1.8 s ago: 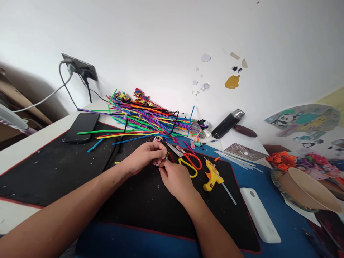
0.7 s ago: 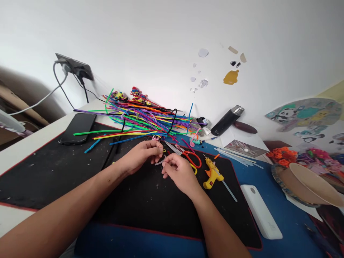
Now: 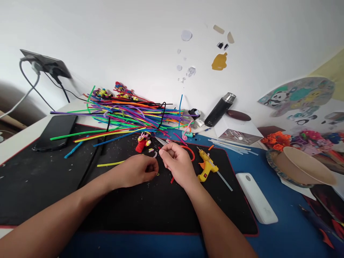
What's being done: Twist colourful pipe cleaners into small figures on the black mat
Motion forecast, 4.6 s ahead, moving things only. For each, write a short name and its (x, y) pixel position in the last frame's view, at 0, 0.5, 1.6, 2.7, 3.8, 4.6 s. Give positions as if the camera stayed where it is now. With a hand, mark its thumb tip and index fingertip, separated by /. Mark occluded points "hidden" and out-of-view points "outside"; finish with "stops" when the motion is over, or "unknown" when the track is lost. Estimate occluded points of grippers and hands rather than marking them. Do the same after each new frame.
left hand: (155, 174)/(154, 176) (160, 164)/(159, 166) (159, 151)/(155, 156) stops

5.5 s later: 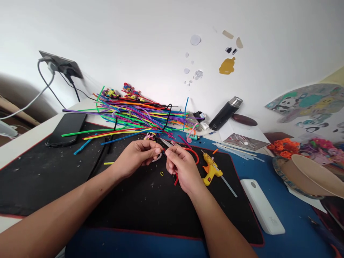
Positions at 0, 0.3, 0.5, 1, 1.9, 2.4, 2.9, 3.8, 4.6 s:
small yellow pipe cleaner ring: (162, 173) (162, 173) (162, 173) (162, 173) hidden hidden (161, 152) stops
left hand: (163, 149)/(160, 153) (164, 152)/(161, 154) (164, 151)/(160, 155) (164, 154)/(160, 156) (163, 172)/(167, 175) (164, 159)/(164, 162) (163, 149)/(163, 151) (162, 151)/(163, 155) (165, 155)/(161, 156)

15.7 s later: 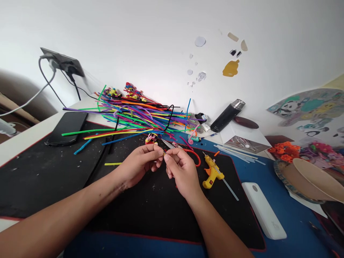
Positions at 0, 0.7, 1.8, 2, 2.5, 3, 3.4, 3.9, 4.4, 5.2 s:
right hand: (165, 155)/(166, 157) (165, 155)/(166, 158) (163, 156)/(166, 160) (163, 156)/(165, 160) (166, 153)/(165, 163) (166, 154)/(164, 163) (165, 155)/(164, 164) (165, 154)/(163, 164) (165, 154)/(163, 163) (166, 152)/(165, 161)

